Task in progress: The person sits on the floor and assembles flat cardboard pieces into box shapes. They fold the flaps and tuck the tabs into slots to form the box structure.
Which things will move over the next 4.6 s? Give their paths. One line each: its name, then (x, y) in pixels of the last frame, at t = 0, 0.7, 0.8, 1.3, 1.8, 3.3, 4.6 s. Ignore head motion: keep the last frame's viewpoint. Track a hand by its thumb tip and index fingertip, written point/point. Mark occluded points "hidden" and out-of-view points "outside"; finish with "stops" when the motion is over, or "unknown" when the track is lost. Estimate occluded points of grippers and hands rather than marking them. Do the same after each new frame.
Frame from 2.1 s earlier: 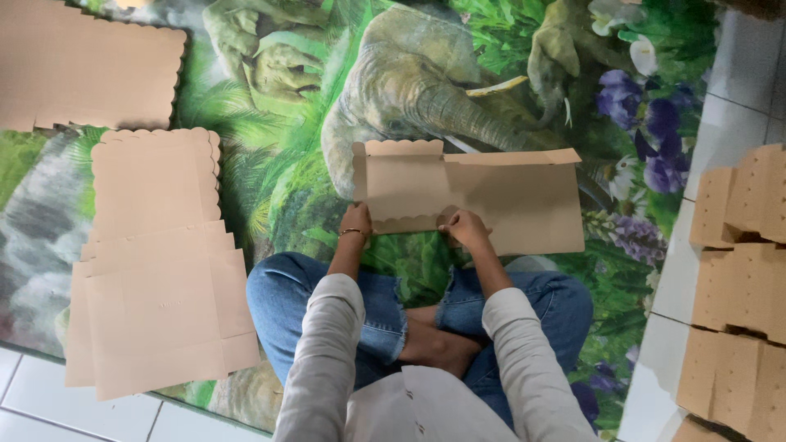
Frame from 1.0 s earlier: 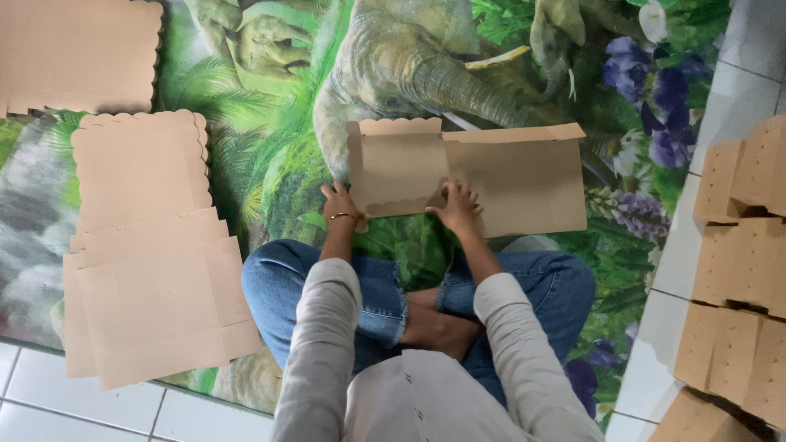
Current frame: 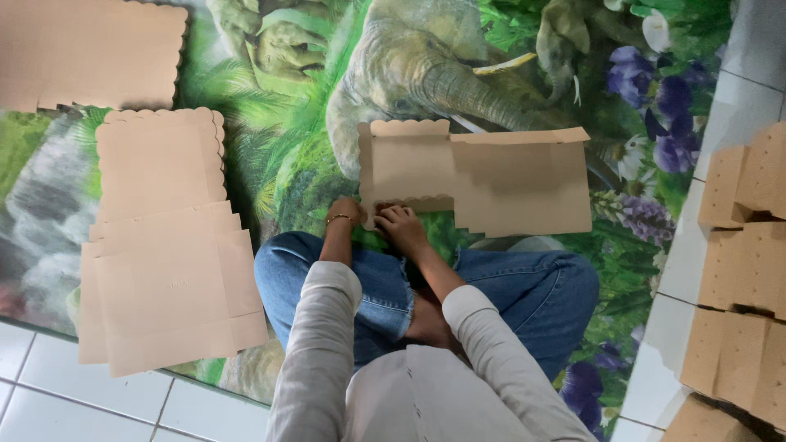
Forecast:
brown cardboard box blank with scalloped flaps: (473, 174) (472, 176) (472, 175) (473, 179) (447, 171) (435, 166) (434, 166)
left hand: (360, 208)/(358, 213) (362, 212)/(362, 210) (359, 208)/(356, 209) (368, 208)/(355, 206) (340, 189)/(338, 185) (413, 207)/(406, 200) (413, 211)/(413, 203)
right hand: (375, 227)/(375, 218) (375, 216)/(378, 212) (375, 214)/(379, 210) (374, 205)/(385, 196) (445, 216)/(446, 202) (434, 207)/(445, 207) (436, 209)/(438, 203)

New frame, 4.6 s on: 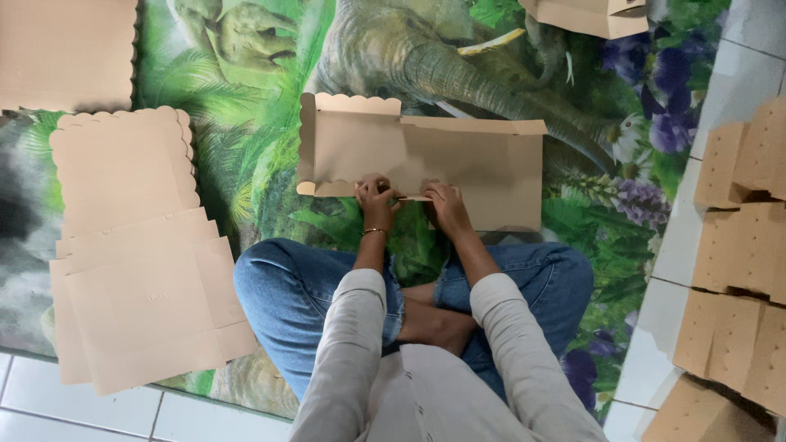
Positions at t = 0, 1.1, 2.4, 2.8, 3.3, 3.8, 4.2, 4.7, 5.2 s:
brown cardboard box blank with scalloped flaps: (420, 156) (421, 155) (405, 150) (367, 148) (366, 147) (364, 143) (355, 144) (351, 149) (348, 147)
left hand: (400, 204)/(399, 196) (400, 196)/(389, 186) (399, 195)/(402, 180) (401, 222)/(396, 200) (381, 196)/(387, 191) (411, 196)/(363, 159) (414, 195)/(368, 168) (377, 194)/(374, 196) (380, 196)/(370, 188)
right hand: (423, 201)/(425, 195) (423, 194)/(437, 185) (441, 220)/(437, 198) (434, 218)/(427, 200) (438, 209)/(440, 207) (424, 195)/(440, 183) (447, 190)/(463, 157) (472, 202)/(458, 188) (459, 194)/(464, 193)

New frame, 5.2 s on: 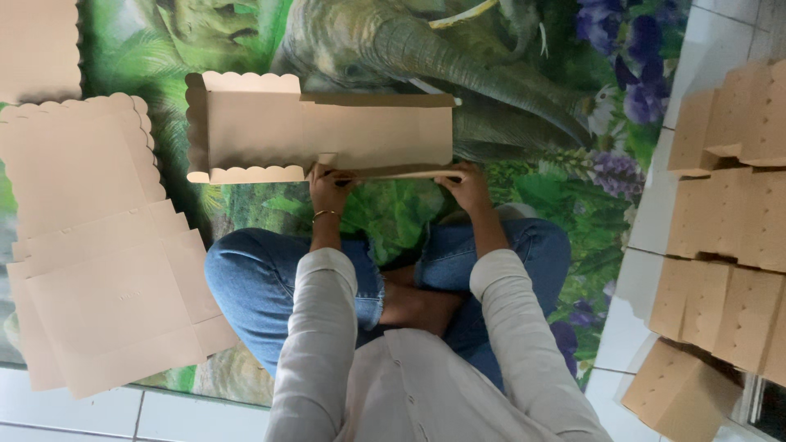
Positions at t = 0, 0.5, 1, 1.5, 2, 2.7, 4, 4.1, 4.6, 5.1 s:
left hand: (357, 182)/(346, 174) (365, 177)/(340, 178) (364, 174)/(326, 171) (363, 177)/(340, 174) (392, 194)/(378, 168) (401, 203)/(386, 174) (421, 193)/(416, 169) (419, 189)/(421, 161) (406, 167)/(397, 142) (390, 178)/(389, 147)
right hand: (437, 176)/(442, 175) (432, 171)/(441, 168) (434, 168)/(453, 164) (431, 182)/(433, 171) (420, 197)/(418, 170) (418, 196)/(421, 186) (440, 190)/(439, 182) (432, 192)/(434, 173) (417, 174)/(436, 150) (413, 171)/(423, 142)

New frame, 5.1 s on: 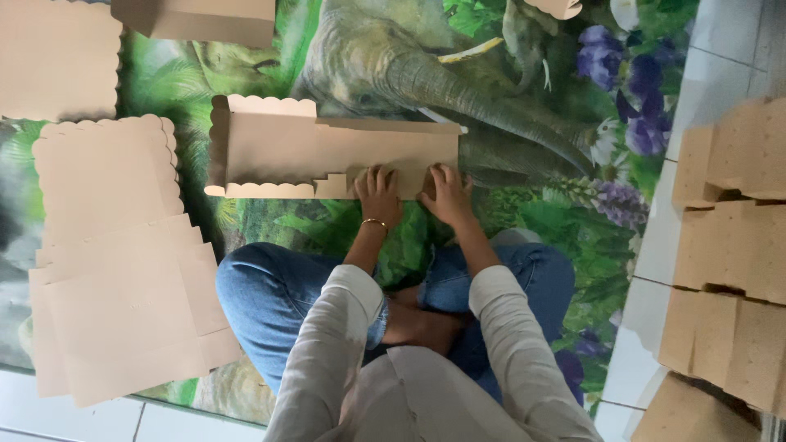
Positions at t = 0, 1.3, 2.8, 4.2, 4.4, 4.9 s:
brown cardboard box blank with scalloped flaps: (334, 151) (326, 176) (326, 176) (335, 182) (354, 136) (374, 125)
left hand: (398, 200)/(398, 171) (411, 207)/(412, 210) (411, 209)/(410, 210) (396, 257)/(406, 219) (382, 233)/(399, 208) (376, 225)/(380, 200)
right hand: (420, 194)/(430, 167) (416, 218)/(418, 213) (415, 230)/(423, 218) (452, 175)/(465, 171) (467, 174)/(486, 174) (401, 211)/(392, 190)

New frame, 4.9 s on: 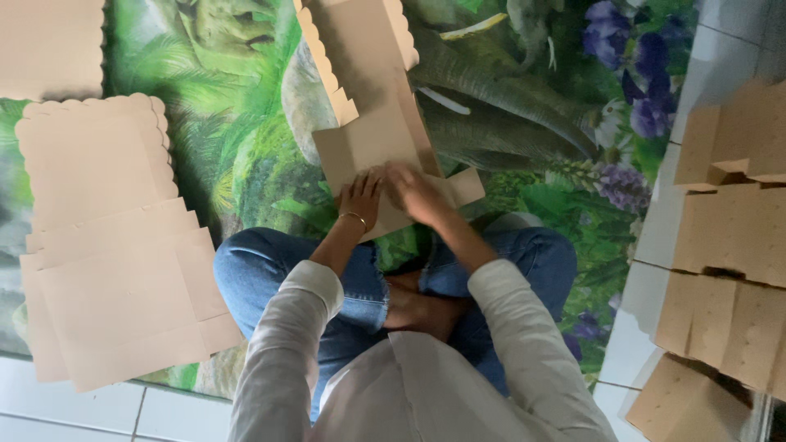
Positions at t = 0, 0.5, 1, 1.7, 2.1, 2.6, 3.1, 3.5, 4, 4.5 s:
brown cardboard box blank with scalloped flaps: (375, 104) (382, 105) (391, 100) (386, 105) (385, 111) (391, 113) stops
left hand: (376, 208)/(380, 183) (368, 228)/(374, 185) (355, 205)/(364, 192) (359, 172)/(353, 172) (361, 206)/(354, 200) (361, 189)/(353, 165) (436, 218)/(423, 203) (427, 215)/(420, 209) (422, 209)/(421, 206) (415, 207)/(411, 205)
right hand: (403, 195)/(393, 172) (443, 216)/(424, 172) (447, 199)/(455, 199) (455, 184)/(452, 162) (441, 197)/(466, 167) (431, 189)/(437, 184) (426, 185)/(435, 196) (434, 203)/(439, 206) (433, 201)/(439, 202) (422, 203)/(424, 207)

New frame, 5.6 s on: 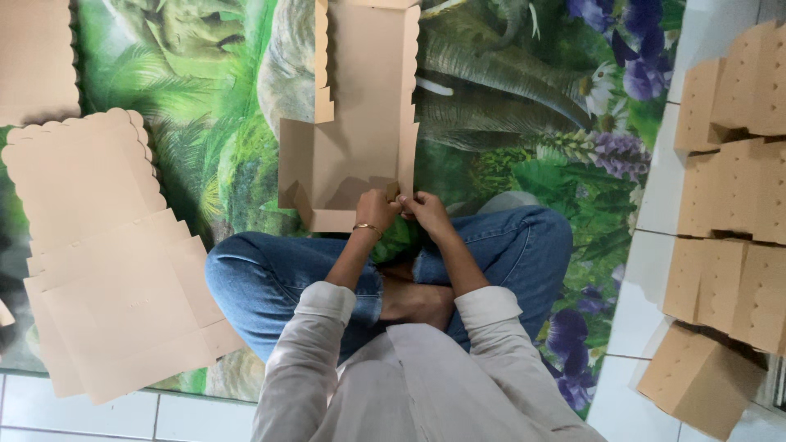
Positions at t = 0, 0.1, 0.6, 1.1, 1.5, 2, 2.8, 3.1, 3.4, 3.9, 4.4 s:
left hand: (397, 203)/(388, 209) (396, 202)/(388, 206) (401, 201)/(388, 198) (390, 198)/(387, 197) (397, 198)/(381, 194) (387, 199)/(377, 198) (395, 194)/(392, 197) (396, 193)/(392, 196) (401, 194)/(396, 198) (401, 200)/(399, 192) (406, 197)/(404, 191)

